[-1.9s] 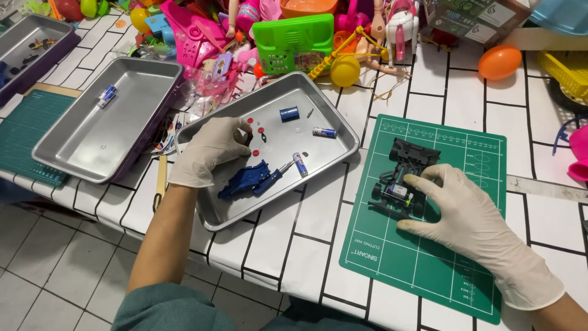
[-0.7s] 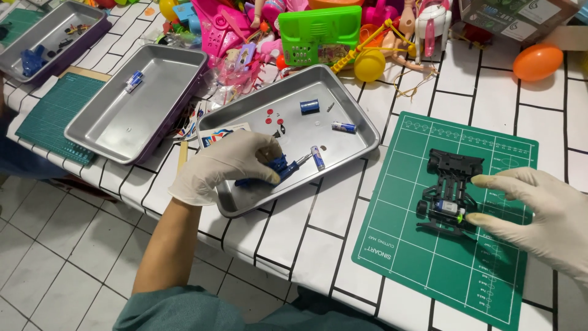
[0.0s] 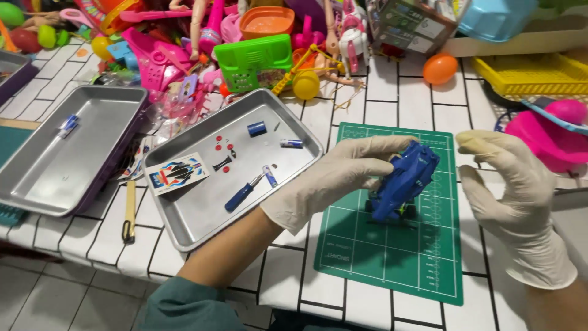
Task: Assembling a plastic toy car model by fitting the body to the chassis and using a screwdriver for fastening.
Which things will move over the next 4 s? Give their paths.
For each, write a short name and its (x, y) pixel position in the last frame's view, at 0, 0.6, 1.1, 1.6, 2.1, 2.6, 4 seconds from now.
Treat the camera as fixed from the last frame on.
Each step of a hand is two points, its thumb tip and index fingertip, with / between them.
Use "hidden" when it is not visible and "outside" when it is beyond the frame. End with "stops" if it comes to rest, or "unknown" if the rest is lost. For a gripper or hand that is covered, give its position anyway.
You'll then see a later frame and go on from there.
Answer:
blue toy car body shell: (404, 180) (386, 189) (406, 171) (401, 178) (393, 177) (387, 179) (421, 163)
left hand: (395, 169)/(418, 145) (385, 168)/(395, 159) (377, 163)/(374, 147) (375, 166)/(371, 154) (365, 151)/(367, 139) (365, 148)/(369, 140) (374, 162)/(380, 144)
right hand: (465, 161)/(468, 142) (412, 191)/(397, 169) (421, 198)/(413, 160) (416, 209)/(405, 168) (414, 223)/(402, 167) (409, 220)/(397, 169) (433, 196)/(430, 150)

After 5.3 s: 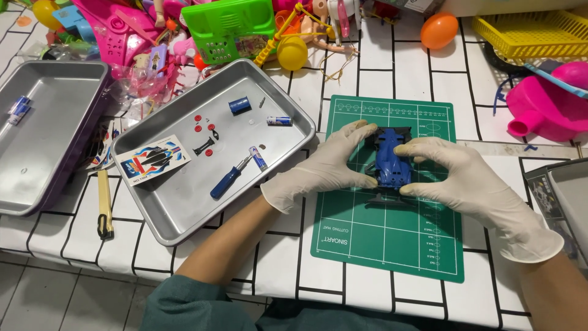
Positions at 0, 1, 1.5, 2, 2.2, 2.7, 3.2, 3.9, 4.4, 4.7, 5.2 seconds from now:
small black plastic clip: (215, 134) (215, 134) (215, 134) (215, 134) (215, 134) (215, 134) hidden hidden hidden hidden (385, 156)
left hand: (376, 187)/(378, 126) (383, 189)/(385, 134) (383, 187)/(385, 133) (383, 187)/(384, 131) (383, 186)/(384, 130) (378, 163)/(379, 116) (217, 124)/(227, 119) (215, 140)/(220, 130) (212, 139)/(227, 131) (315, 122)/(320, 104) (385, 163)/(390, 148)
right hand: (403, 194)/(396, 152) (402, 189)/(390, 154) (400, 187)/(390, 153) (399, 187)/(389, 153) (401, 188)/(390, 153) (412, 181)/(401, 145) (430, 145)/(426, 133) (430, 144)/(427, 132) (430, 144)/(428, 133) (425, 147)/(428, 134) (396, 170)/(393, 159)

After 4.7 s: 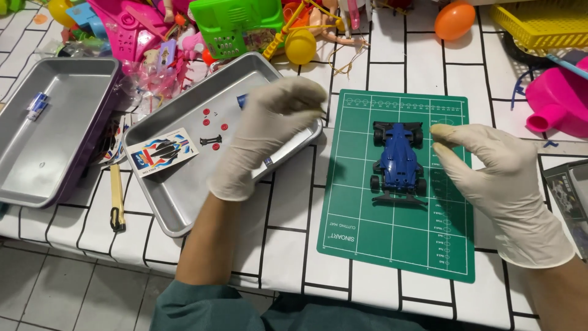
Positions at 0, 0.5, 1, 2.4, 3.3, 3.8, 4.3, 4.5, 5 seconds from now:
black toy car chassis: (398, 164) (398, 164) (398, 164) (398, 164) (399, 161) (398, 153) (398, 143) (398, 143) (392, 148)
blue toy car body shell: (399, 157) (399, 157) (399, 157) (399, 157) (400, 156) (399, 149) (397, 139) (396, 139) (392, 144)
small black plastic clip: hidden (391, 152) (400, 161) hidden hidden hidden hidden hidden hidden
left hand: (320, 116)/(325, 98) (392, 158)/(397, 143) (398, 164)/(405, 148) (402, 167)/(382, 125) (406, 169)/(388, 138) (402, 167)/(370, 114) (397, 160)/(374, 103) (395, 156)/(391, 121) (396, 159)/(388, 123)
right hand: (434, 142)/(438, 128) (404, 165)/(400, 155) (404, 181)/(401, 172) (402, 194)/(406, 182) (417, 186)/(413, 168) (420, 176)/(418, 156) (415, 180)/(413, 159) (412, 182)/(410, 158) (406, 185)/(407, 164)

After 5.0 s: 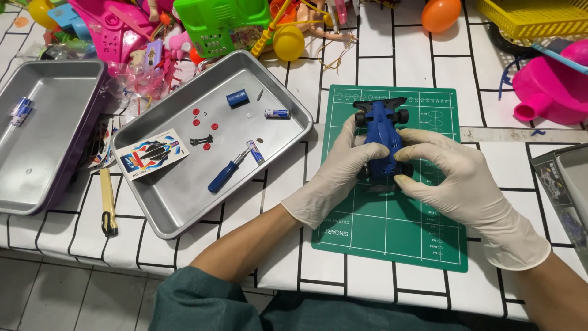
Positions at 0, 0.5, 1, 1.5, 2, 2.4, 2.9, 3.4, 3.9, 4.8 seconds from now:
black toy car chassis: (382, 141) (380, 144) (380, 147) (376, 147) (370, 146) (368, 145) (363, 146) (361, 145) (359, 145) (354, 141)
blue toy car body shell: (382, 137) (380, 142) (381, 145) (378, 146) (372, 143) (371, 142) (367, 143) (365, 143) (363, 143) (358, 138)
left hand: (387, 152)/(378, 116) (386, 138)/(371, 115) (386, 138)/(374, 119) (381, 132)/(368, 123) (374, 125)/(373, 124) (368, 126)/(354, 123) (360, 128)/(340, 117) (358, 128)/(343, 123) (356, 128)/(341, 124) (350, 130)/(334, 127)
right hand: (398, 177)/(398, 156) (395, 183)/(393, 164) (393, 183)/(393, 165) (402, 177)/(403, 159) (395, 178)/(396, 161) (395, 179)/(389, 168) (390, 169)/(388, 164) (402, 161)/(395, 161) (393, 165)/(392, 160) (387, 156)/(387, 161)

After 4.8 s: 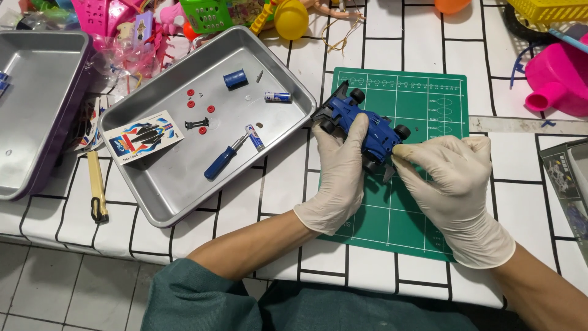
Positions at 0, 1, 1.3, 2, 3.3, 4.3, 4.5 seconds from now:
black toy car chassis: (361, 129) (357, 121) (359, 122) (373, 127) (395, 140) (391, 146) (391, 146)
blue toy car body shell: (366, 126) (362, 121) (364, 121) (374, 125) (392, 136) (391, 140) (391, 140)
left hand: (358, 116)/(339, 113) (357, 107)/(323, 101) (356, 107)/(317, 107) (368, 112)/(346, 103) (403, 132)/(364, 92) stops
right hand: (395, 146)/(396, 150) (395, 140)/(398, 137) (393, 142)/(399, 136) (423, 134)/(426, 115) (402, 148)/(411, 136) (400, 169)/(400, 132) (399, 172)/(399, 132)

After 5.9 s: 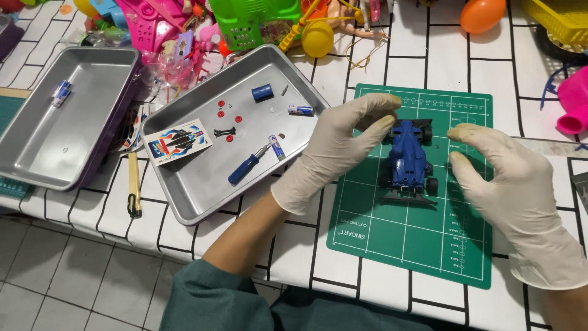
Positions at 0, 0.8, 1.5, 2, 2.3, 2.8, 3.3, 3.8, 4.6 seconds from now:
blue toy car spoiler: (263, 93) (263, 93) (264, 92) (271, 100) (308, 88) (423, 163) (436, 168) (419, 175) (413, 181)
left hand: (393, 123)/(398, 102) (221, 114)/(228, 108) (260, 105)/(255, 83) (264, 111)/(264, 103) (303, 107)/(308, 95) (405, 160)/(419, 155) (419, 173)/(427, 154) (408, 176)/(409, 168) (399, 187)/(408, 177)
right hand: (458, 152)/(452, 133) (454, 150)/(452, 133) (455, 153)/(451, 136) (460, 149)/(454, 133) (461, 146)/(456, 132) (437, 175)/(440, 155) (441, 169)/(446, 163) (432, 179)/(428, 167) (430, 185)/(422, 179)

